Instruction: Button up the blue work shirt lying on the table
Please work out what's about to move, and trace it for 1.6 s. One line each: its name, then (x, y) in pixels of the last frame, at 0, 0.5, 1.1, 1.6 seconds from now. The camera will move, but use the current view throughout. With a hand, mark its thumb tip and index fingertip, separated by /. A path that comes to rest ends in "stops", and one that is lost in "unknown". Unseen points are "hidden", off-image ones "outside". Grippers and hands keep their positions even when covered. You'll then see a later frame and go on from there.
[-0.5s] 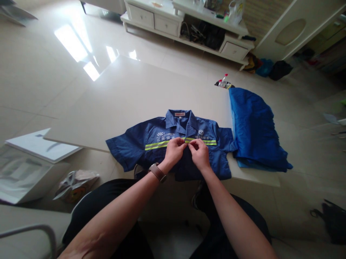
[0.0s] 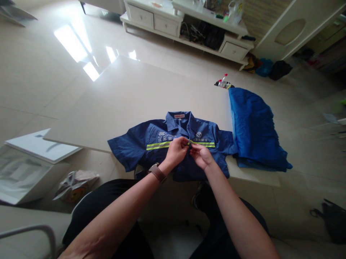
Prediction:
blue work shirt with reflective stripe: (182, 153) (181, 154) (174, 146) (171, 123)
left hand: (187, 147)/(190, 144) (180, 144)/(183, 141) (173, 135)/(171, 125) (170, 107)/(169, 100)
right hand: (190, 144)/(192, 145) (188, 145)/(188, 145) (182, 142)/(185, 133) (176, 112)/(182, 107)

